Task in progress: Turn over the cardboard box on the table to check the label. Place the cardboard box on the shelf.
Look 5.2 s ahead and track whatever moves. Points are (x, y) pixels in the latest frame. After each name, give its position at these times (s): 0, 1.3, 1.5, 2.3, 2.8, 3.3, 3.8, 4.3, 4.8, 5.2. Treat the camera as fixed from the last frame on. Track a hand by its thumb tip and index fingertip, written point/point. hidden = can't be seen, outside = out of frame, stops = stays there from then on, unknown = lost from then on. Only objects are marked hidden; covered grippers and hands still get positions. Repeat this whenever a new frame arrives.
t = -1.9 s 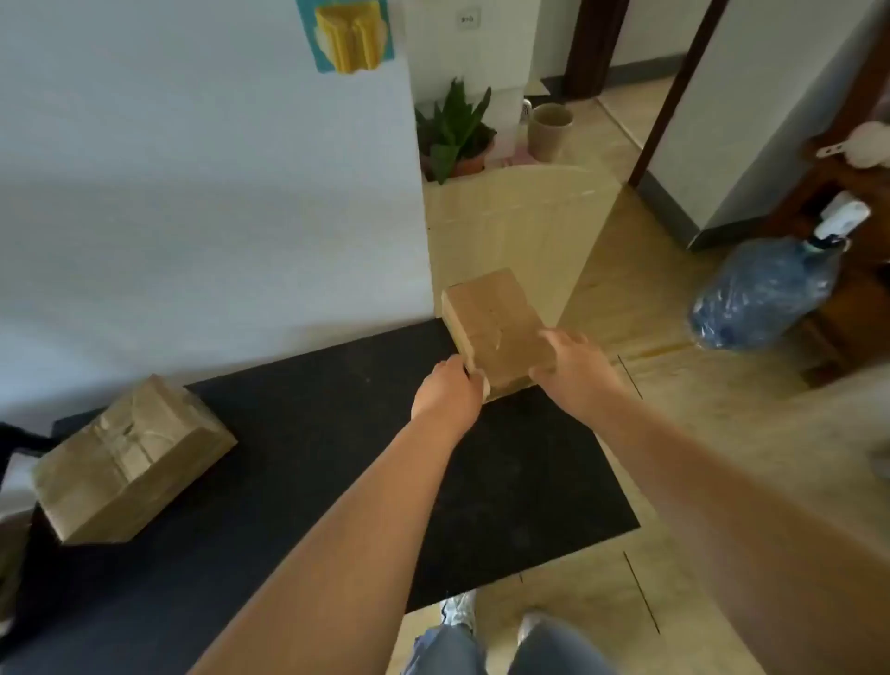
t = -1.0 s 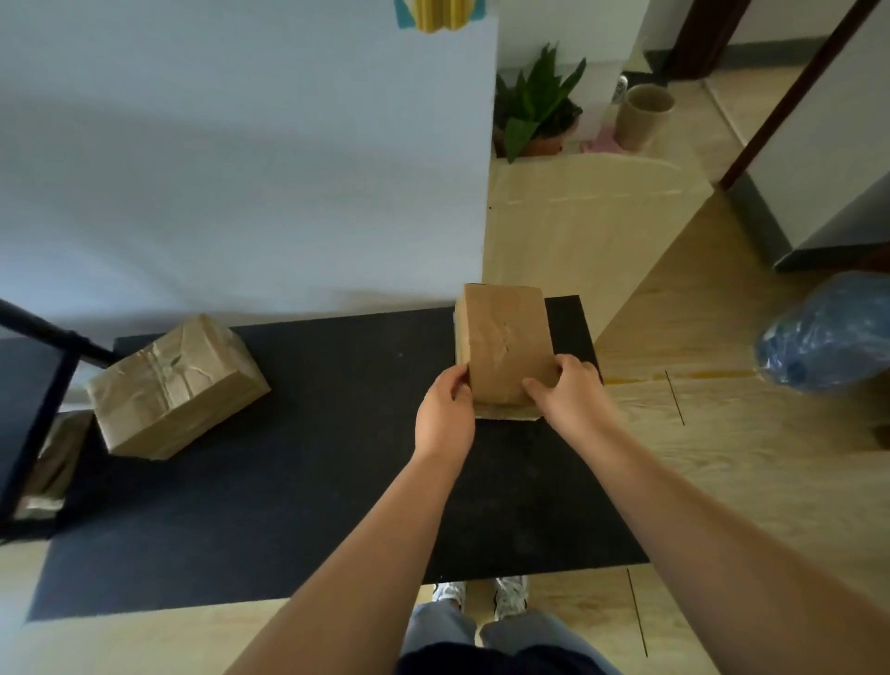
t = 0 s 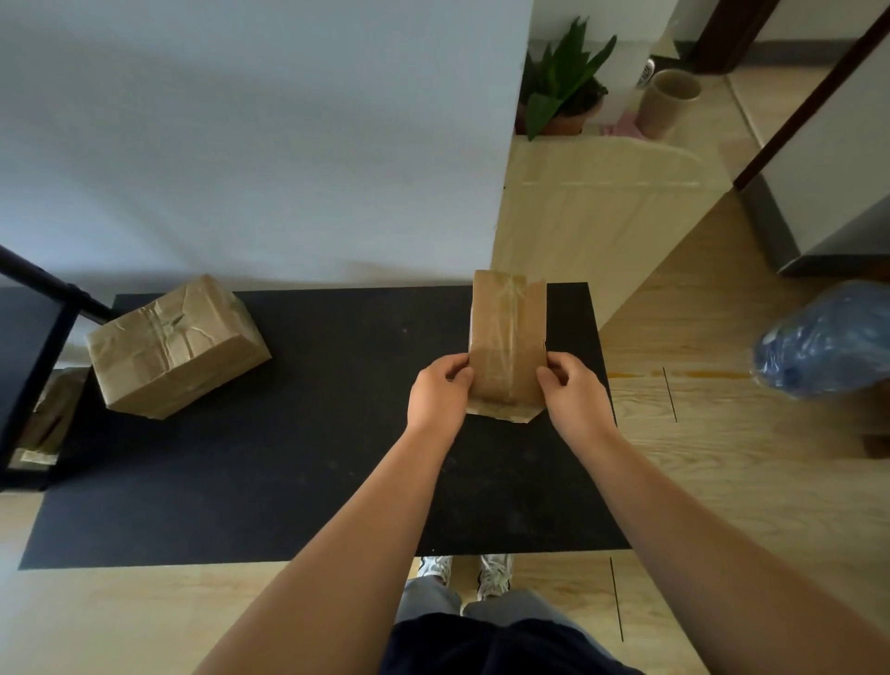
cardboard box with shipping label: (508, 344) (503, 375) (502, 375) (524, 278) (558, 244) (576, 239) (552, 279) (390, 383) outside outside
left hand: (464, 368)/(467, 352) (485, 400)/(451, 382) (485, 390)/(455, 379) (469, 285)/(440, 273) (471, 296)/(448, 237) (482, 292)/(457, 230) (474, 267)/(483, 259) (306, 399)/(334, 388) outside outside
right hand: (541, 364)/(546, 350) (545, 379)/(549, 384) (535, 379)/(539, 386) (577, 316)/(572, 293) (617, 313)/(623, 245) (637, 309)/(643, 240) (620, 313)/(615, 281) (443, 404)/(450, 343) outside/(7, 651) outside

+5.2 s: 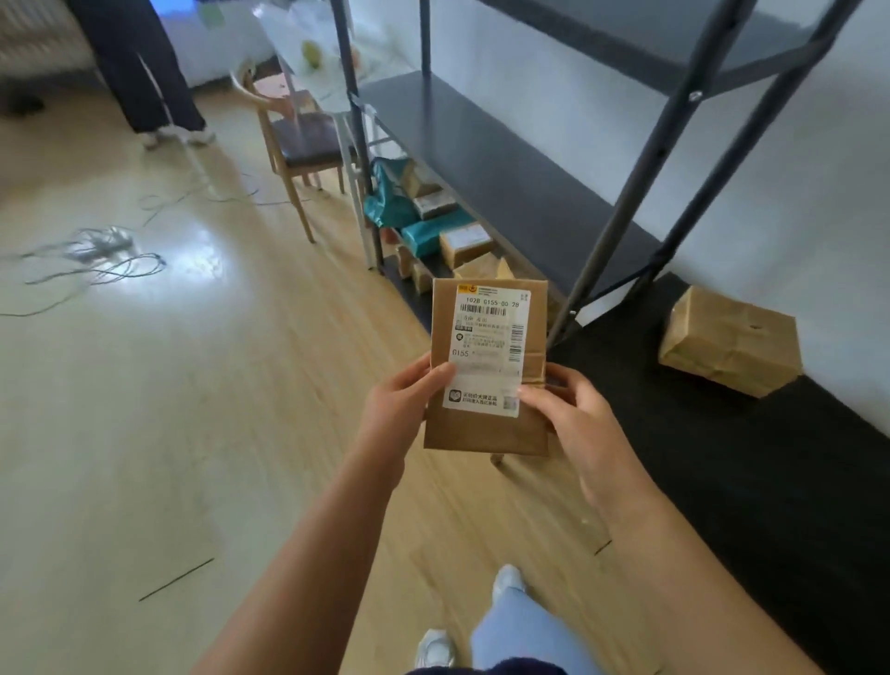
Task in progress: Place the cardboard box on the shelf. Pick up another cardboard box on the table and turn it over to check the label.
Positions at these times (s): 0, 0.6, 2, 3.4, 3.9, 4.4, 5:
cardboard box with shipping label: (488, 365) (368, 246) (379, 127) (420, 94) (416, 94) (416, 94) hidden
left hand: (450, 369)/(459, 358) (322, 214)/(321, 230) (334, 70)/(334, 79) (361, 42)/(375, 43) (378, 94)/(400, 96) (369, 167)/(397, 170) (445, 288)/(474, 299)
right hand: (516, 381)/(531, 363) (372, 209)/(385, 208) (354, 66)/(369, 81) (393, 62)/(411, 67) (380, 108)/(399, 112) (365, 194)/(389, 203) (427, 320)/(455, 346)

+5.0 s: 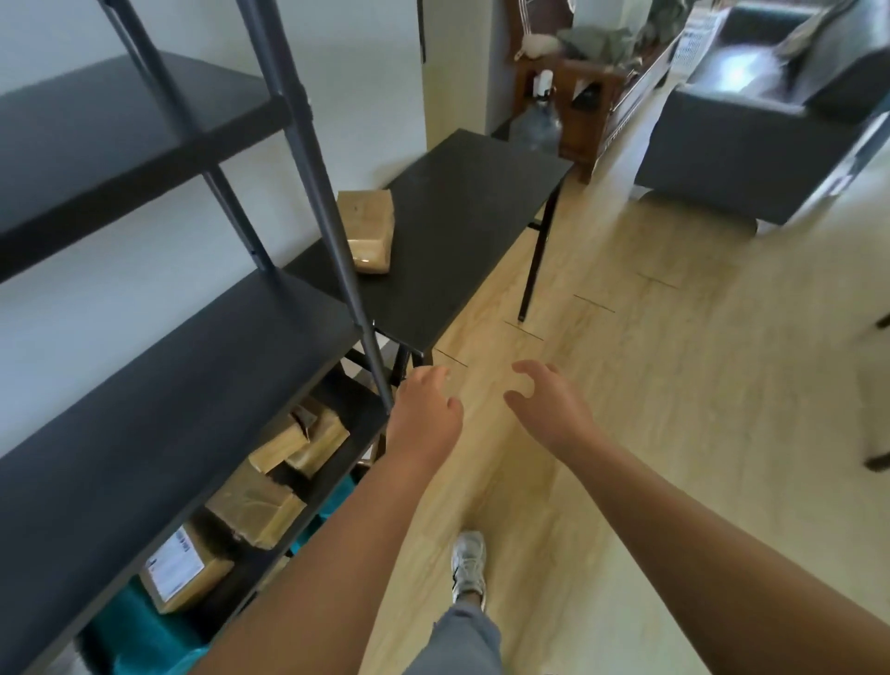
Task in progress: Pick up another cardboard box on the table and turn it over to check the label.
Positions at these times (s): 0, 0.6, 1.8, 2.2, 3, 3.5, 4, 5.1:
cardboard box with shipping label: (364, 230) (364, 230) (368, 224) (381, 229) (391, 215) (406, 205) (393, 209) (410, 217)
left hand: (452, 393)/(448, 365) (477, 254)/(468, 237) (341, 223)/(319, 225) (362, 235)/(352, 247) (390, 206)/(369, 207) (404, 207)/(392, 213) (392, 197)/(385, 196) (414, 221)/(403, 227)
right hand: (509, 387)/(516, 358) (516, 246)/(519, 232) (396, 216)/(389, 210) (404, 220)/(394, 213) (421, 211)/(411, 205) (427, 188)/(419, 185) (421, 196)/(410, 194) (430, 204)/(429, 208)

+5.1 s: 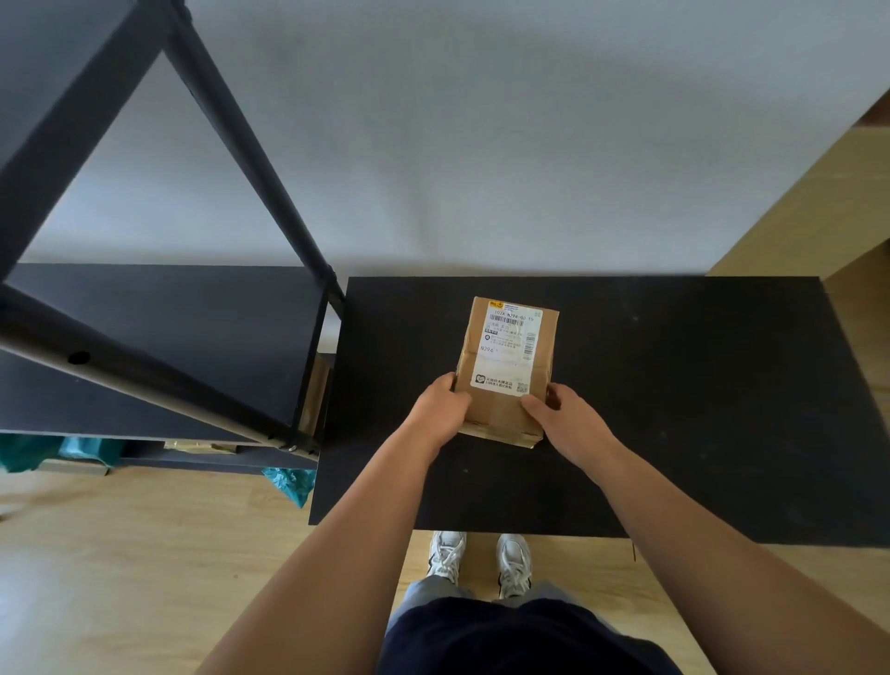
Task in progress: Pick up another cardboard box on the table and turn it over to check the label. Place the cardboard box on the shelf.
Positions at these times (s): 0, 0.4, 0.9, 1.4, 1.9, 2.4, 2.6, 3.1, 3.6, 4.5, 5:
cardboard box with shipping label: (506, 369) (514, 347) (503, 277) (514, 254) (521, 256) (521, 254) (526, 259) (471, 333) (167, 498) outside outside
left hand: (467, 396)/(469, 379) (483, 394)/(444, 347) (469, 282)/(434, 275) (469, 268)/(424, 212) (462, 263)/(435, 230) (457, 245)/(442, 239) (466, 246)/(447, 238) (409, 342)/(386, 317) (27, 572)/(56, 514) outside outside
right hand: (522, 394)/(544, 382) (541, 354)/(561, 348) (554, 279)/(555, 267) (587, 258)/(570, 230) (599, 246)/(579, 240) (597, 239)/(581, 250) (603, 247)/(588, 256) (542, 313)/(526, 317) (242, 495)/(260, 464) outside outside

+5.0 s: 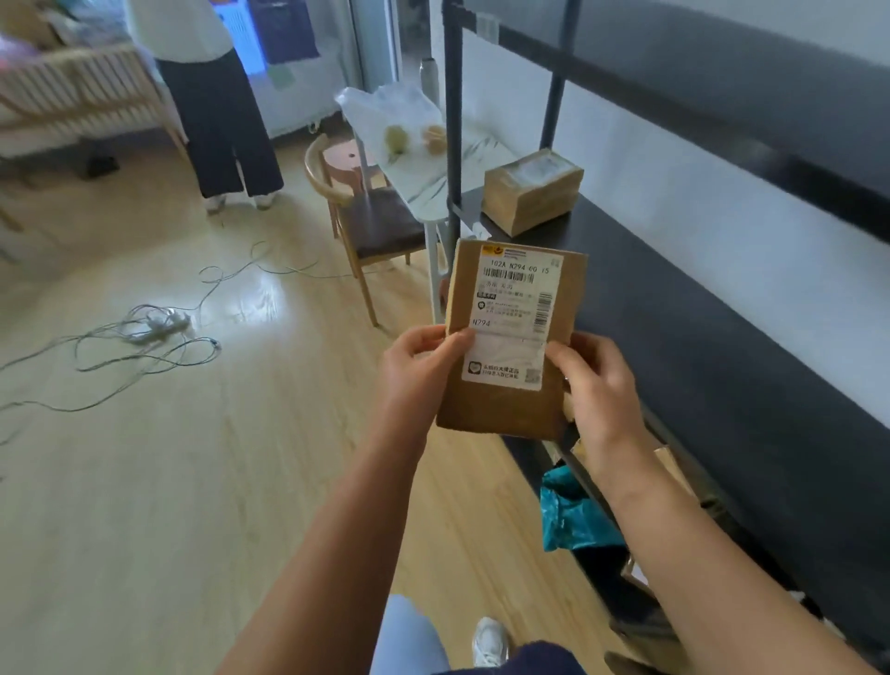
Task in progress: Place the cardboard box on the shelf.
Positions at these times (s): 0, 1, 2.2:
cardboard box with shipping label: (510, 337) outside outside
left hand: (466, 332)/(458, 332) outside outside
right hand: (554, 335)/(555, 332) outside outside

